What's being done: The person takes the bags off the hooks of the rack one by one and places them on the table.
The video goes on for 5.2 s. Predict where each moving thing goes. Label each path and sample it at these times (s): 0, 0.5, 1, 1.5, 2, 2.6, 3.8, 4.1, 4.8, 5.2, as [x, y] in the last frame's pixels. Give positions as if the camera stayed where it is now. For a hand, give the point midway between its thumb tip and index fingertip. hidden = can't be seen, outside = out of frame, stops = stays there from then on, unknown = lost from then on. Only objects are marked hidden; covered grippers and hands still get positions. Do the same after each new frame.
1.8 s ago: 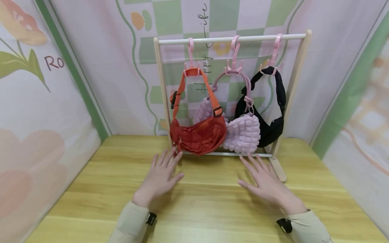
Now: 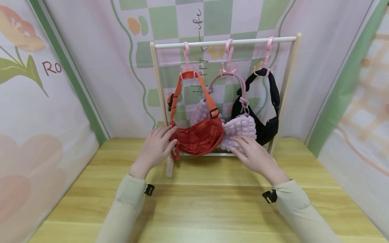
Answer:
left hand: [185, 134] [187, 129] [186, 124] [186, 119] [185, 113] [185, 109] [188, 97] [187, 94] [185, 83] [184, 78]
right hand: [240, 144] [236, 138] [234, 134] [232, 128] [229, 122] [227, 115] [222, 104] [221, 101] [218, 97] [217, 97]

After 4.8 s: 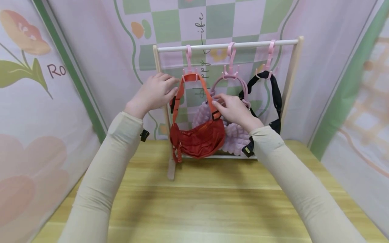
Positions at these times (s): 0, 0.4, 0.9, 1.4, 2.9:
left hand: [187, 85] [186, 81] [186, 74] [187, 66] [192, 50]

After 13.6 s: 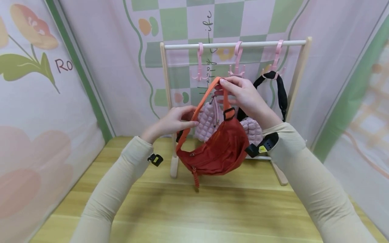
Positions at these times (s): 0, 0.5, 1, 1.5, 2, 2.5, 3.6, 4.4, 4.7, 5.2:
red waist bag with orange strap: [216, 151] [217, 152] [216, 153] [212, 154] [207, 157] [202, 160] [197, 167] [197, 172] stops
left hand: [208, 119] [206, 117] [203, 113] [200, 110] [195, 110] [190, 114] [185, 122] [183, 129] [181, 131] [179, 131]
right hand: [227, 81] [234, 84] [239, 91] [239, 97] [236, 103] [232, 108] [232, 120] [231, 127] [232, 129] [232, 131]

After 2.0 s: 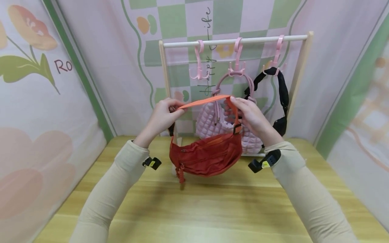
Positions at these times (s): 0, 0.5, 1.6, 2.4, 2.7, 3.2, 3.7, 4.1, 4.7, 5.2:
red waist bag with orange strap: [207, 155] [203, 159] [198, 166] [197, 171] [197, 172] [195, 172] [193, 170] [193, 170] [190, 168] [187, 167]
left hand: [194, 109] [190, 113] [186, 121] [183, 127] [182, 129] [179, 130] [178, 130] [176, 131] [169, 130] [163, 132]
right hand: [237, 100] [233, 106] [233, 118] [232, 125] [233, 127] [233, 129] [232, 131] [235, 134] [234, 139] [233, 139]

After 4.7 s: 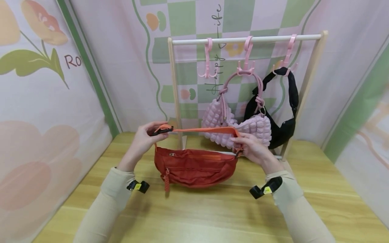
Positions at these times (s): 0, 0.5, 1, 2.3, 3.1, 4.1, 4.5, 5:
red waist bag with orange strap: [196, 167] [193, 166] [193, 167] [190, 171] [184, 176] [177, 183] [176, 184] [174, 184]
left hand: [176, 128] [169, 130] [168, 131] [161, 136] [156, 141] [152, 151] stops
right hand: [241, 139] [239, 140] [241, 139] [239, 144] [233, 147] [225, 154] [222, 155] [221, 156]

